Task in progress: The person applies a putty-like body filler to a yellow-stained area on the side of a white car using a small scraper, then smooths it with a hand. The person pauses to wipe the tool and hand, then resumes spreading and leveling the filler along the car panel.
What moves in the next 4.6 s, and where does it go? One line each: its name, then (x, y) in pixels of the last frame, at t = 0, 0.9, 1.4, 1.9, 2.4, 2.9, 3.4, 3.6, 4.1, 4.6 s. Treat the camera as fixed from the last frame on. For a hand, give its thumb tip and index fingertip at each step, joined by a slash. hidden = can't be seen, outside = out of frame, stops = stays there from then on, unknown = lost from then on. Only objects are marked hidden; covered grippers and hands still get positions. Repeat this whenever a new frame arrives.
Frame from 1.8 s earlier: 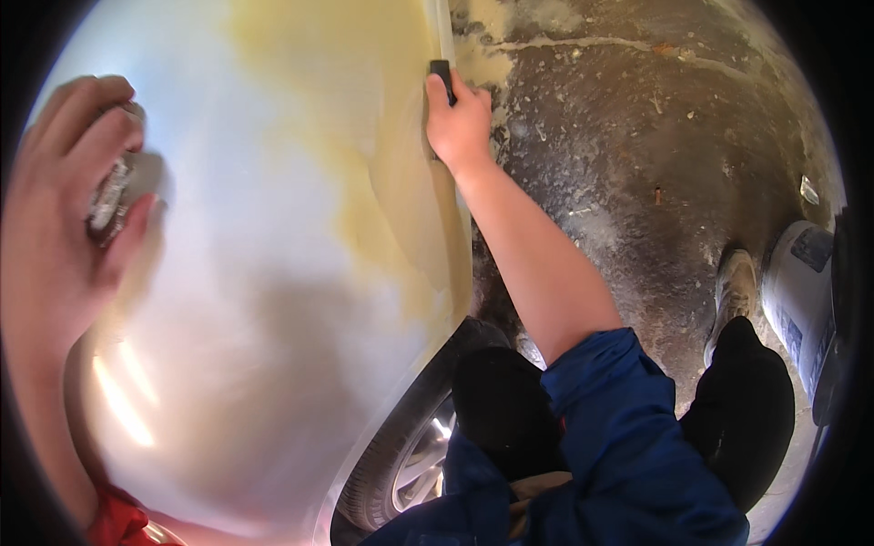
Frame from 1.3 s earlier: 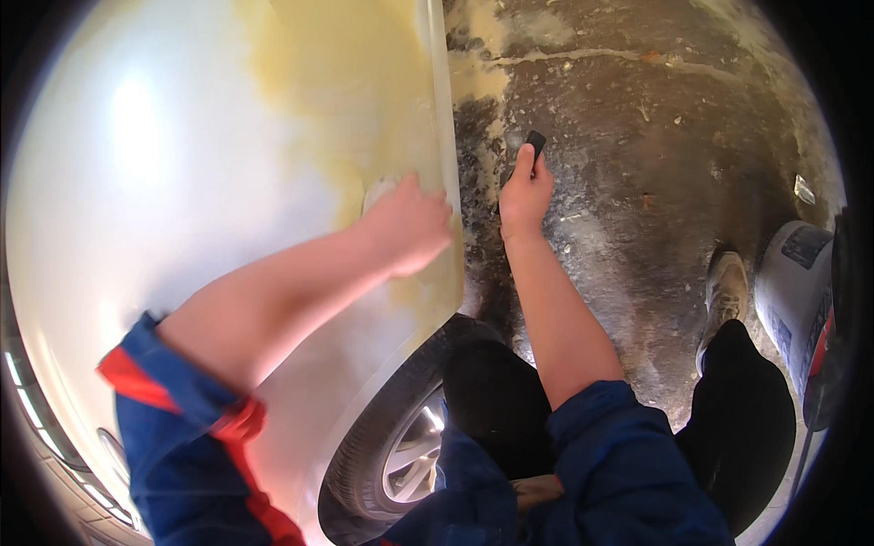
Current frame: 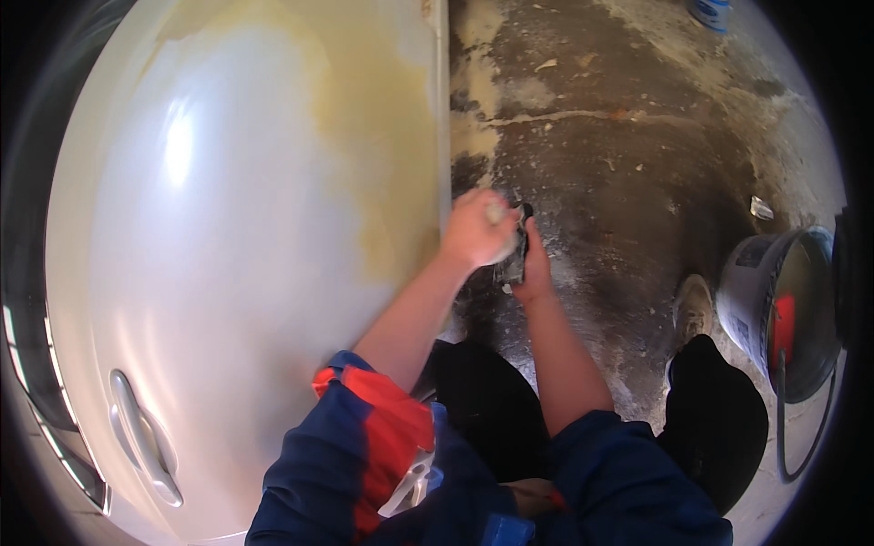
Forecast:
black sanding block with sandpaper: (515, 253) (547, 247) (539, 250) (528, 257) (520, 224) (423, 210) (441, 223) (433, 227) (417, 237) (424, 196)
crumpled beige rag: (500, 229) (559, 214) (546, 212) (532, 220) (504, 212) (328, 200) (300, 228) (306, 224) (316, 183) (323, 196)
left hand: (512, 220)/(499, 211) (441, 225)/(425, 179) (444, 244)/(425, 199) (446, 246)/(430, 202) (471, 215)/(440, 205) (355, 198)/(339, 171) (299, 259)/(303, 236) (305, 214)/(296, 211) (304, 177)/(293, 176) (308, 180)/(297, 180)
right hand: (532, 218)/(509, 214) (588, 200)/(560, 180) (575, 198)/(543, 179) (561, 205)/(526, 190) (534, 196)/(501, 187) (415, 211)/(430, 188) (429, 225)/(453, 204) (418, 230)/(444, 206) (403, 248)/(424, 220) (409, 209)/(428, 189)

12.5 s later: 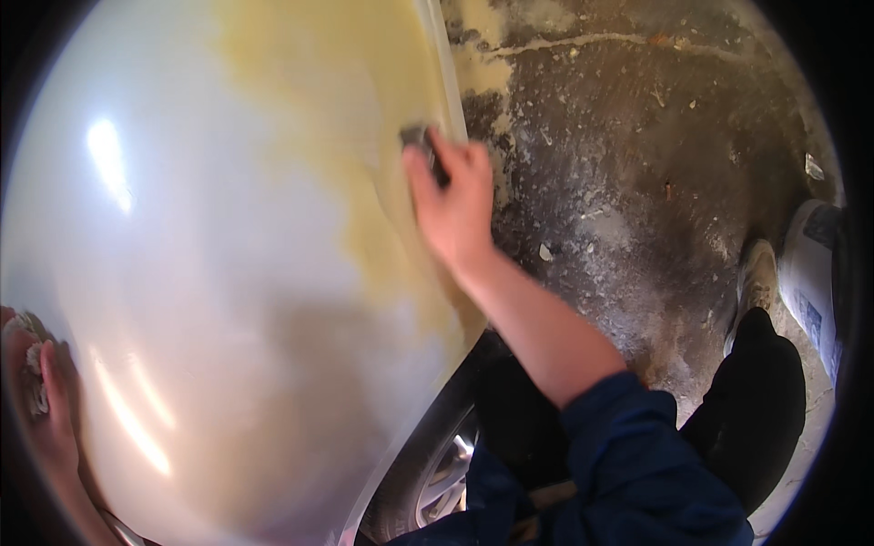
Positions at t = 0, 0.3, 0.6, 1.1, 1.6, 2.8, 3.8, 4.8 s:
black sanding block with sandpaper: (426, 154) (427, 138) (417, 172) (425, 143) (411, 206) (519, 158) (599, 143) (611, 198)
crumpled beige rag: hidden (36, 363) (227, 295) (265, 235) (262, 203) (377, 241) hidden (578, 155)
right hand: (407, 167)/(429, 144) (404, 164)/(428, 135) (400, 179)/(422, 147) (409, 165)/(430, 136) (398, 188)/(421, 154) (507, 153)/(516, 148) (604, 134)/(586, 133) (637, 144)/(589, 102)

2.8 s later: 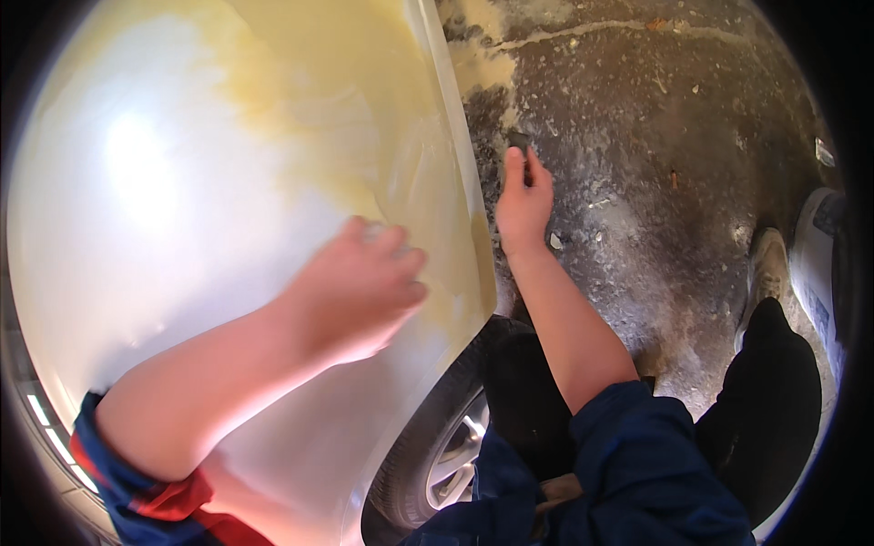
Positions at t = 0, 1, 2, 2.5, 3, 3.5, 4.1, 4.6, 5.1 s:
black sanding block with sandpaper: (519, 153) (591, 136) (598, 191) (622, 202) (615, 200) (602, 206) (593, 208) (608, 205) (590, 209)
crumpled beige rag: (382, 239) hidden (562, 152) (596, 160) (592, 156) (582, 164) (571, 168) (587, 162) (569, 170)
left hand: (384, 315)/(392, 296) (479, 220)/(480, 207) (467, 245)/(429, 183) (470, 197)/(440, 142) (476, 223)/(444, 174) (467, 241)/(450, 203) (481, 231)/(453, 187) (474, 212)/(442, 164) (471, 241)/(452, 205)
right hand: (506, 150)/(517, 143) (593, 128)/(580, 127) (620, 138)/(572, 98) (646, 148)/(609, 114) (643, 146)/(605, 115) (631, 152)/(593, 127) (619, 154)/(582, 131) (637, 151)/(597, 125) (616, 154)/(575, 132)

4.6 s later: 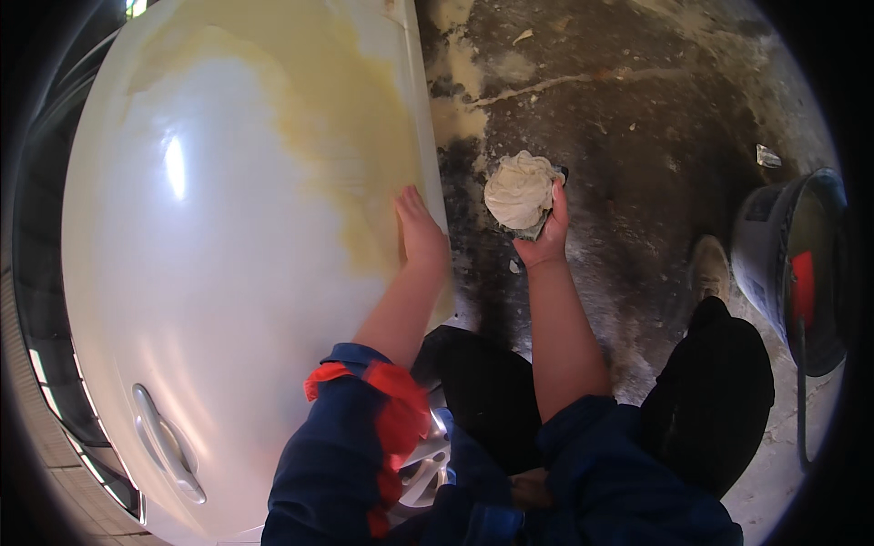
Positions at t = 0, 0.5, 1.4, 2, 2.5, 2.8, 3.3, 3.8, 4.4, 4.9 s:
black sanding block with sandpaper: (538, 222) (526, 227) (531, 223) (520, 232) (522, 231) (515, 192) (460, 172) (486, 215) (458, 262) (487, 248)
crumpled beige rag: (520, 191) (509, 198) (513, 193) (503, 202) (503, 204) (481, 190) (434, 150) (281, 203) (203, 286) (172, 315)
left hand: (441, 235)/(418, 197) (437, 258)/(424, 229) (447, 251)/(429, 215) (450, 291)/(441, 263) (459, 313)/(448, 298) (449, 197)/(432, 183) (475, 159)/(439, 126) (269, 212)/(273, 182) (203, 292)/(203, 259) (184, 337)/(162, 289)
right hand: (558, 179)/(531, 163) (544, 183)/(515, 170) (547, 179)/(523, 164) (538, 187)/(510, 175) (531, 188)/(509, 176) (499, 175)/(491, 154) (485, 146)/(445, 135) (483, 195)/(469, 197) (458, 249)/(449, 247) (483, 238)/(478, 221)

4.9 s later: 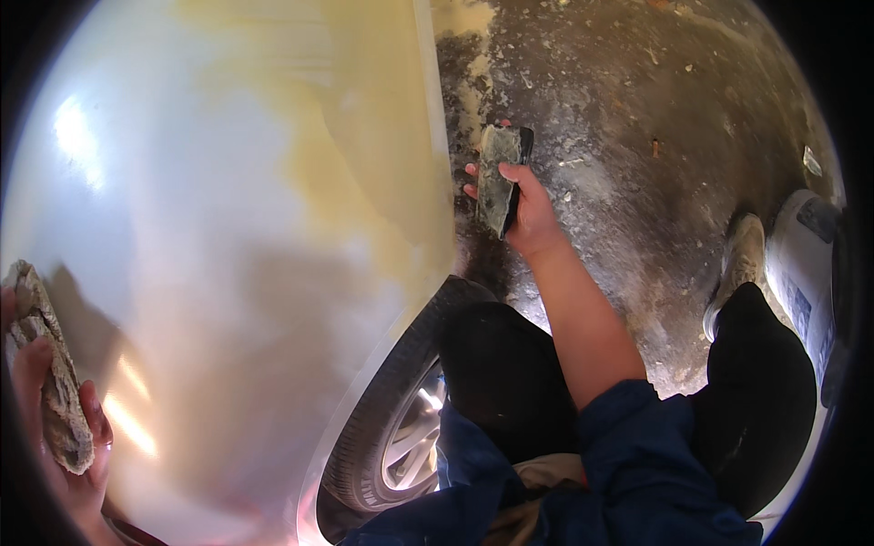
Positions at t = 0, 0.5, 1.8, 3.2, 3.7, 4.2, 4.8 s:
black sanding block with sandpaper: (503, 177) (472, 180) (430, 197) (432, 182) (439, 182) (457, 199) (558, 199)
crumpled beige rag: (55, 375) (61, 373) (61, 365) (61, 364) (60, 362) (62, 362) (154, 380)
left hand: (79, 405)/(33, 337) (79, 407)/(39, 347) (72, 379)/(41, 328) (84, 374)/(47, 332) (83, 378)/(46, 330) (88, 380)/(48, 333) (170, 405)/(124, 357)
right hand: (502, 164)/(489, 138) (449, 193)/(470, 144) (441, 235)/(428, 133) (446, 221)/(440, 122) (440, 225)/(443, 130) (456, 228)/(463, 148) (561, 197)/(541, 167)

